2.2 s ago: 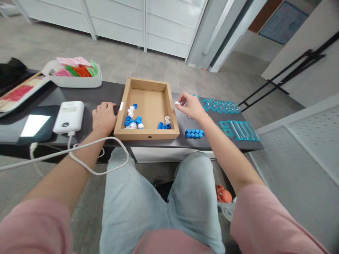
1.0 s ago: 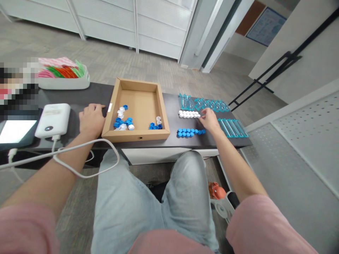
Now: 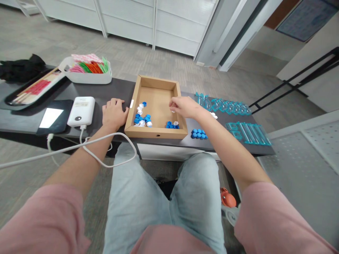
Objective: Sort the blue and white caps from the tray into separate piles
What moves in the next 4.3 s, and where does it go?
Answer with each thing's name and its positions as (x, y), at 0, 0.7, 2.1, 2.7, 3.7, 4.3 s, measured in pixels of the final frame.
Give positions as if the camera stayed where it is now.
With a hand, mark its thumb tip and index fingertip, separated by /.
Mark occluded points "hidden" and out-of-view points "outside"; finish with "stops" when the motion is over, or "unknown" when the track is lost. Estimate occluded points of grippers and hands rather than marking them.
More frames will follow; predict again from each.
white cap: (173, 110) (202, 122) (197, 119) hidden (197, 119) (197, 119)
white cap: (176, 123) (176, 123) (176, 123) (172, 118) (207, 119) (204, 120)
right hand: (171, 108)/(170, 108) (199, 123)/(203, 123) (198, 121)/(201, 121) (174, 121)/(172, 122) (202, 121)/(206, 118) (201, 124)/(206, 122)

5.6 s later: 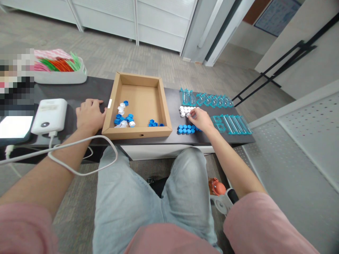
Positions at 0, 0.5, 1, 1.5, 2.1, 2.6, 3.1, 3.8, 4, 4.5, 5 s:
white cap: (122, 106) (122, 106) (122, 106) (122, 106) (122, 106) (122, 106) (137, 95) (184, 125) (184, 125) (184, 117) (195, 117)
right hand: (188, 117)/(189, 115) (192, 118)/(190, 115) (188, 118)/(187, 116) (188, 121)/(189, 118) (186, 116)/(191, 114) (133, 107)/(127, 104) (135, 99)/(133, 93) (197, 122)/(196, 118) (191, 129)/(191, 123) (184, 117)/(181, 117) (192, 117)/(196, 118)

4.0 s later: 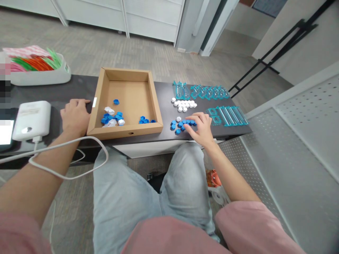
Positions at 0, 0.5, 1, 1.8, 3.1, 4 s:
white cap: (179, 119) (178, 111) (190, 110) (188, 108) stops
left hand: (94, 108)/(88, 102) (97, 106)/(88, 102) (89, 110)/(88, 106) (100, 84)/(90, 70) (177, 112)/(172, 99) (131, 155)/(130, 152)
right hand: (185, 124)/(185, 117) (178, 112)/(175, 112) (186, 111)/(190, 111) (196, 102)/(192, 108) (196, 101)/(194, 105) (197, 103)/(193, 108)

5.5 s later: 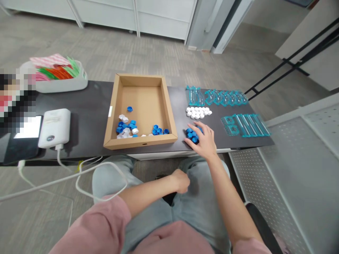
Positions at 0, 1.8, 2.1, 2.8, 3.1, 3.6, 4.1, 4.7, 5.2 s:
blue cap: hidden (205, 141) (201, 139) (199, 138) (199, 138) (199, 138) (199, 138) (199, 138) hidden
blue cap: (156, 128) (156, 128) (156, 128) (156, 128) (156, 128) (158, 113) (212, 138) (205, 138) hidden
right hand: (186, 137)/(187, 125) (203, 142)/(211, 142) (199, 141)/(204, 140) (194, 137)/(200, 136) (159, 125)/(159, 125) (158, 116)/(154, 116) (209, 139)/(216, 139) (205, 138)/(211, 136) (165, 134)/(154, 130)

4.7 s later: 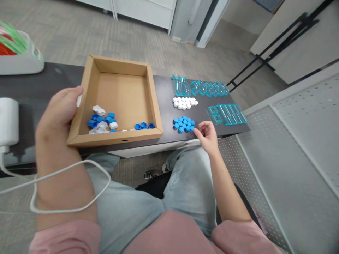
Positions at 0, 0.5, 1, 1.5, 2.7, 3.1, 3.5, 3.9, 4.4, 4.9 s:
cardboard tray: (117, 101) (120, 99) (121, 100) (123, 100) (125, 101) (126, 102) (126, 101) (127, 102) (126, 100) (125, 98)
left hand: (84, 92)/(87, 95) (89, 92)/(89, 93) (91, 92)/(91, 93) (93, 92)/(92, 92) (95, 92)/(94, 91) (95, 92)/(95, 91) (95, 92)/(95, 91) (96, 94)/(96, 92) stops
right hand: (192, 128)/(198, 126) (151, 127)/(139, 123) (144, 123)/(134, 115) (141, 116)/(131, 106) (124, 130)/(122, 133) (120, 129)/(108, 133) (109, 130)/(101, 130) (111, 131)/(104, 137) (103, 129)/(97, 133) (133, 121)/(136, 117)

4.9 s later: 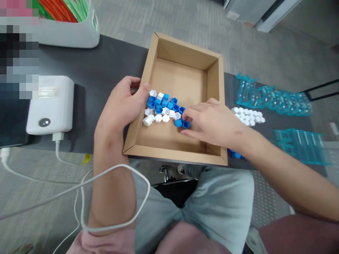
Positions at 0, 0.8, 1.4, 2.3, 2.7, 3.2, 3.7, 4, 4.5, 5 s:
cardboard tray: (179, 99) (180, 106) stops
blue cap: (186, 124) (298, 144) (257, 154) (258, 155) (258, 155) (258, 155) (258, 155) (258, 155) hidden hidden
blue cap: hidden (187, 118) (187, 118) (187, 118) (183, 110) (288, 134) (254, 145) (251, 144) hidden hidden
blue cap: (179, 123) (179, 123) (179, 123) (179, 123) (179, 123) (179, 123) (179, 123) (179, 123) (179, 123) (210, 119)
left hand: (150, 85)/(146, 85) (144, 80)/(136, 84) (123, 91)/(124, 87) (127, 90)/(119, 79) (129, 91)/(121, 77) (124, 89)/(118, 80) (119, 87)/(117, 79) (119, 88)/(116, 79) (126, 90)/(120, 79) (128, 89)/(121, 79)
right hand: (181, 129)/(184, 124) (281, 140)/(275, 135) (254, 154)/(254, 148) (256, 148)/(252, 143) (183, 115)/(179, 107) (289, 131)/(273, 126) (257, 145)/(253, 143) (256, 144)/(254, 140) (209, 132)/(204, 128) (204, 123)/(206, 118)

